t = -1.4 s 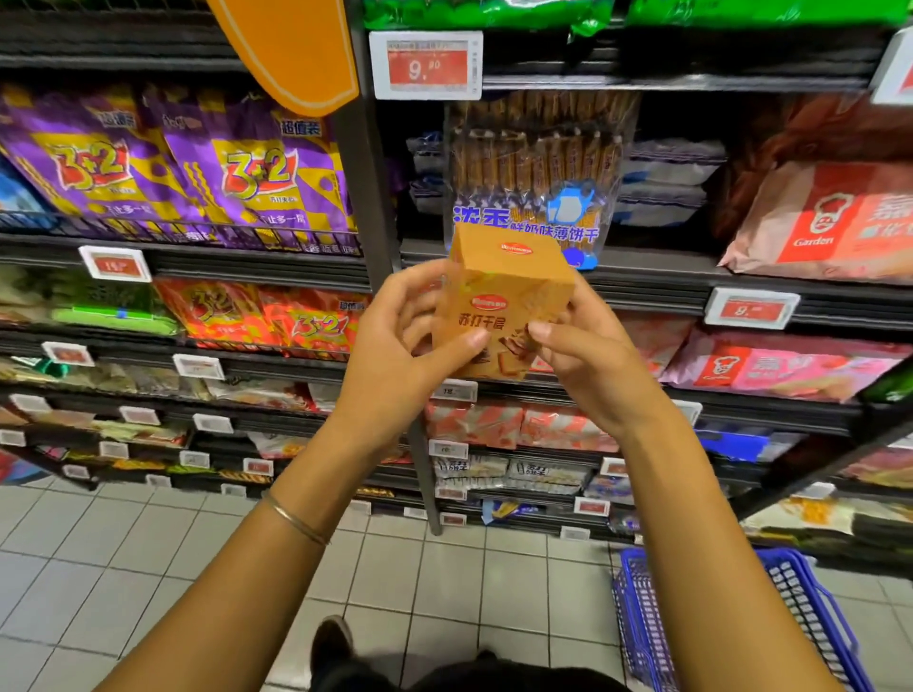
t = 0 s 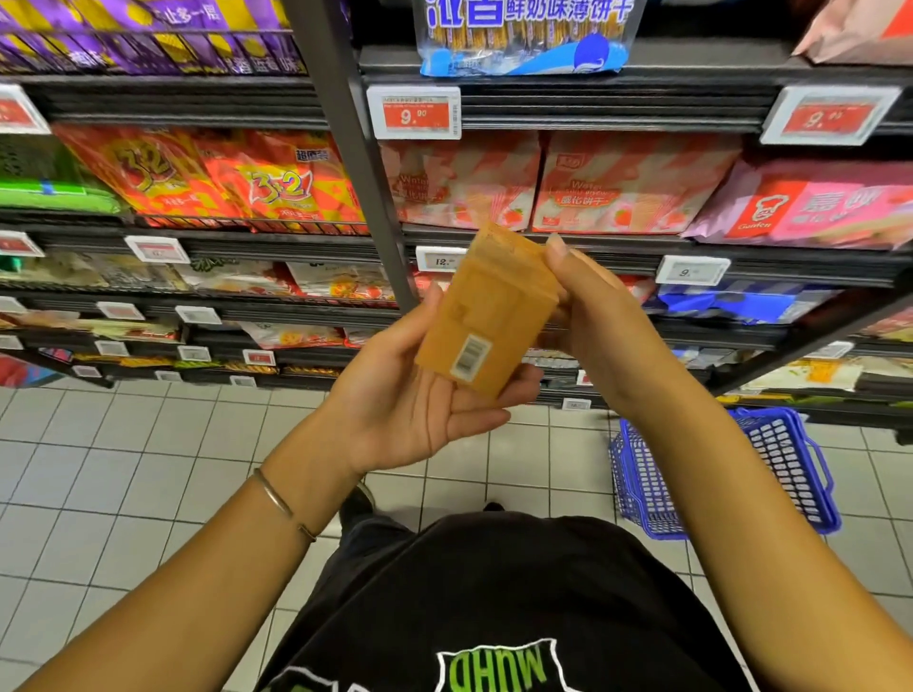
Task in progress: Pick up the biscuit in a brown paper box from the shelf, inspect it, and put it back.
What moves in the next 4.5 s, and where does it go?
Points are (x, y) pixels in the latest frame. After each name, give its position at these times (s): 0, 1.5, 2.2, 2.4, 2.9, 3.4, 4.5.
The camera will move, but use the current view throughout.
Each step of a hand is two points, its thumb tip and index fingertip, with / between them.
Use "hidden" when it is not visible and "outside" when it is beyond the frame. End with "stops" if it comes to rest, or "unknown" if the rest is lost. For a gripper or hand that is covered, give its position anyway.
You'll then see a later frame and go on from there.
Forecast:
brown paper biscuit box: (488, 311) (499, 300) (502, 334) (506, 319) (497, 306) (501, 313) (471, 327)
left hand: (445, 296)/(531, 341) (458, 345)/(454, 278) (492, 361)/(461, 292) (464, 327)/(451, 279) (436, 306)/(476, 298) (449, 311)/(482, 313) (422, 297)/(516, 363)
right hand: (542, 246)/(506, 276) (541, 291)/(490, 284) (540, 313)/(511, 283) (563, 292)/(527, 273) (551, 296)/(520, 286) (549, 291)/(510, 288) (542, 282)/(508, 314)

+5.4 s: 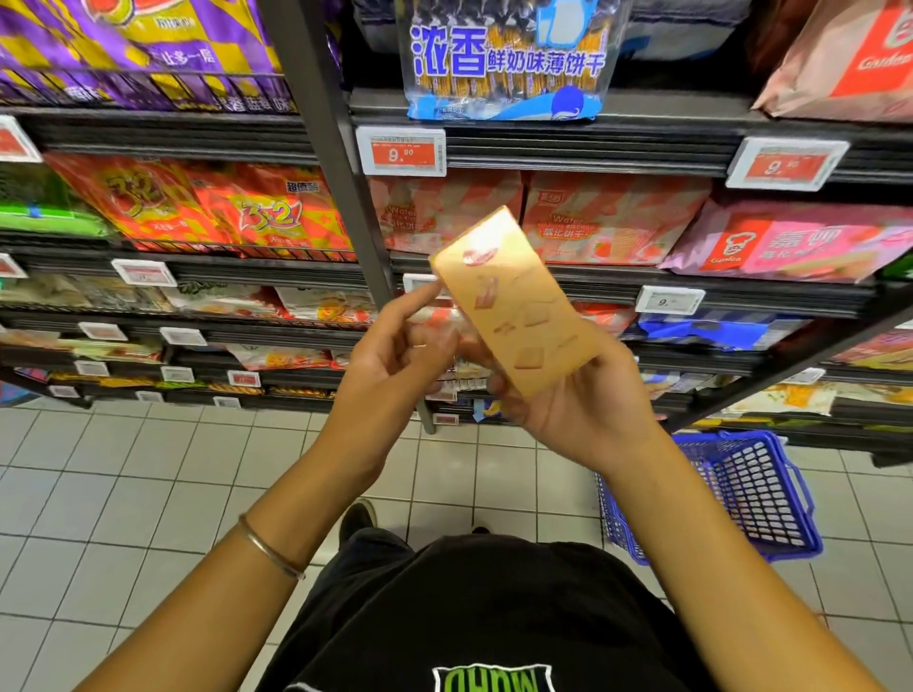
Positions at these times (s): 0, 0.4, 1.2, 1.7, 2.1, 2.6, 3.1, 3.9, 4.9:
brown paper biscuit box: (514, 302) (487, 329) (476, 279) (426, 265) (464, 205) hidden hidden hidden hidden
left hand: (451, 328)/(446, 288) (498, 377)/(449, 292) (452, 304)/(440, 269) (380, 254)/(471, 282) (410, 204)/(399, 154) unknown
right hand: (541, 311)/(483, 314) (515, 319)/(461, 334) (504, 326)/(496, 290) (497, 246)/(481, 263) (473, 129)/(470, 82) unknown

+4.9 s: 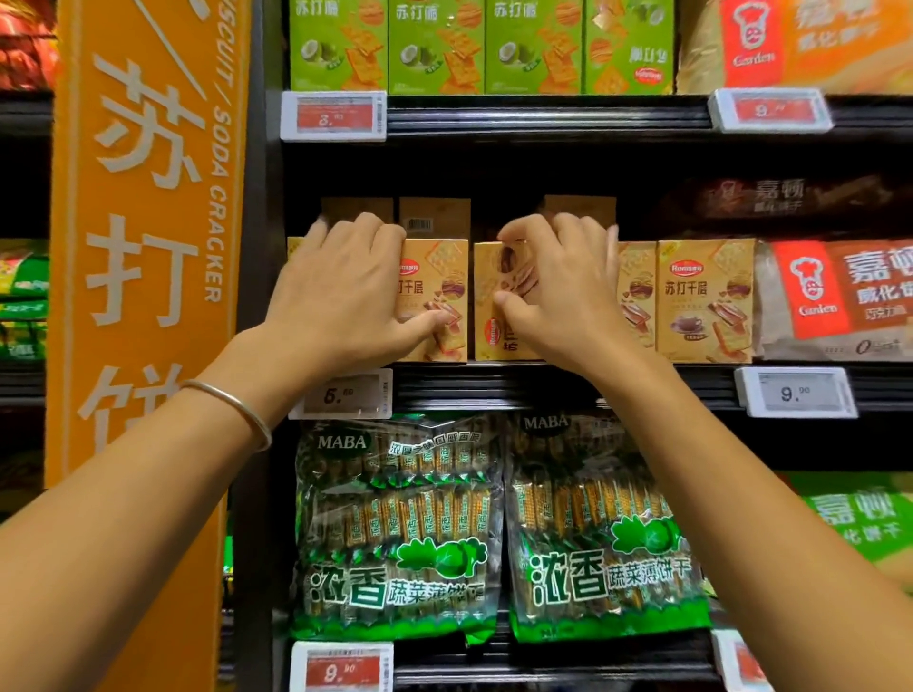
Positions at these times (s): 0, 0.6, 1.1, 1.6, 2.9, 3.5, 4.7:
brown paper biscuit box: (511, 301) (530, 278) (528, 562) outside outside hidden hidden
left hand: (452, 310)/(393, 249) (457, 313)/(397, 238) (490, 566)/(475, 496) outside unknown
right hand: (496, 290)/(506, 239) (514, 250)/(544, 202) (522, 522)/(540, 459) outside outside outside unknown

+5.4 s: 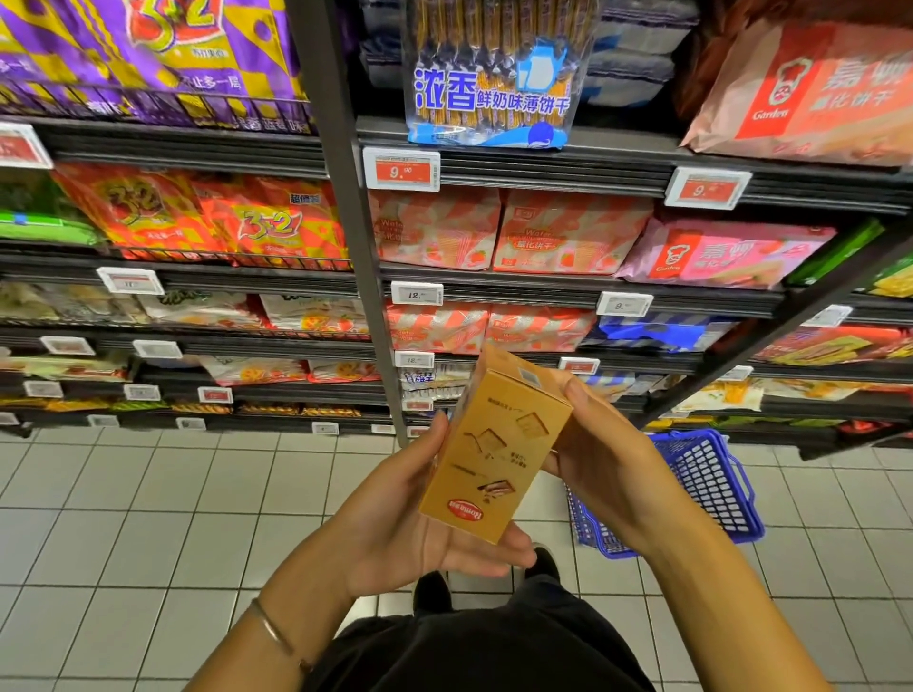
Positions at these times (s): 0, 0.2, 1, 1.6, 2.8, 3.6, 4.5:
brown paper biscuit box: (496, 442) (494, 438) (499, 403) (491, 407) (457, 394) (459, 431) (461, 433)
left hand: (441, 417)/(512, 453) (438, 407)/(505, 440) (435, 429)/(450, 381) (438, 422)/(424, 350) (416, 412)/(402, 360) (400, 383)/(430, 391) (453, 467)/(434, 385)
right hand: (554, 386)/(506, 379) (553, 405)/(509, 371) (547, 445)/(522, 383) (539, 432)/(518, 379) (500, 435)/(499, 384) (477, 456)/(468, 395) (481, 464)/(480, 399)

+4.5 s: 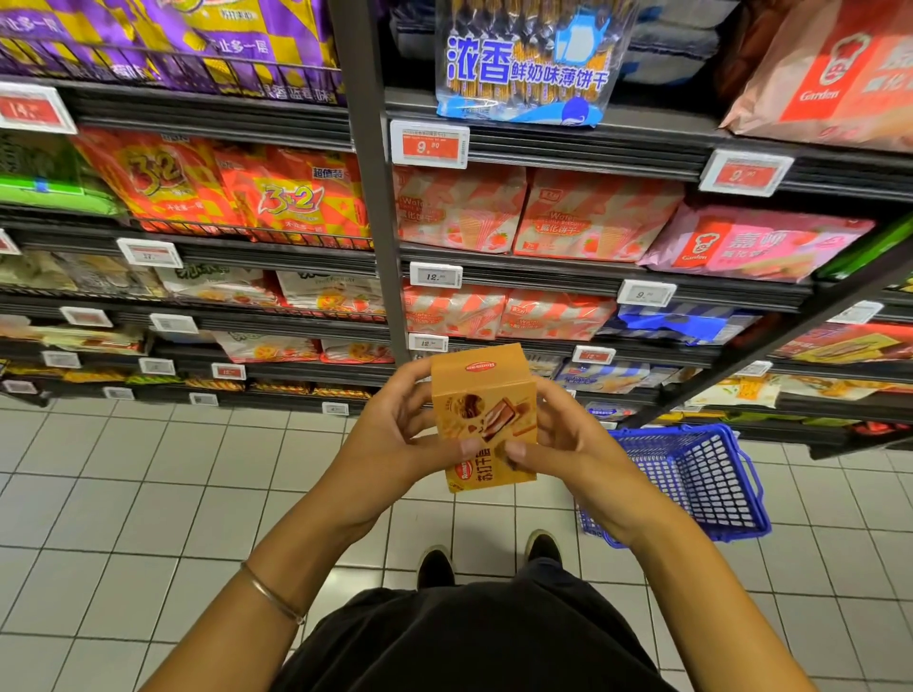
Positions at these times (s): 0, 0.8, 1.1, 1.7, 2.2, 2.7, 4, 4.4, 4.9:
brown paper biscuit box: (485, 415) (512, 394) (497, 396) (488, 386) (497, 385) (533, 366) hidden hidden hidden
left hand: (477, 449)/(459, 366) (479, 413)/(461, 332) (447, 374)/(460, 356) (426, 376)/(493, 394) (432, 373)/(498, 388) (484, 377)/(509, 363) unknown
right hand: (504, 447)/(503, 382) (547, 382)/(508, 372) (536, 384)/(517, 355) (555, 370)/(523, 357) (563, 359)/(529, 366) (610, 347)/(561, 343) unknown

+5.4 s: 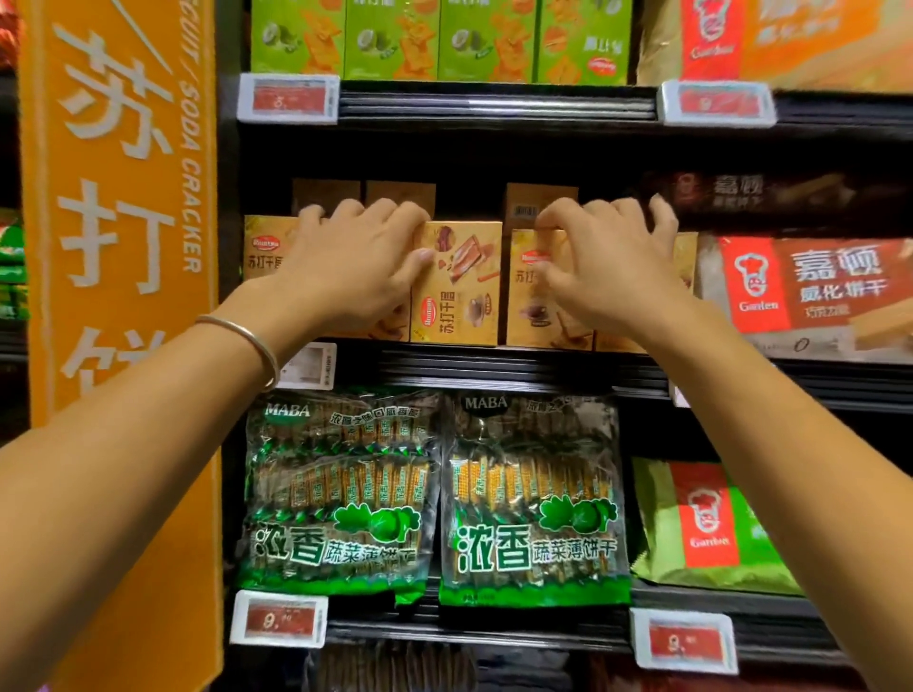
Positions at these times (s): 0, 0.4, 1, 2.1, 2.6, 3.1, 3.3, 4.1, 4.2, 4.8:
brown paper biscuit box: (551, 291) (549, 285) (570, 364) outside outside outside outside outside outside outside
left hand: (432, 249)/(418, 222) (447, 256)/(417, 228) (462, 263)/(458, 238) outside outside outside outside outside outside outside
right hand: (532, 253)/(541, 214) (533, 250)/(543, 207) (577, 299)/(597, 271) outside outside outside outside outside outside outside

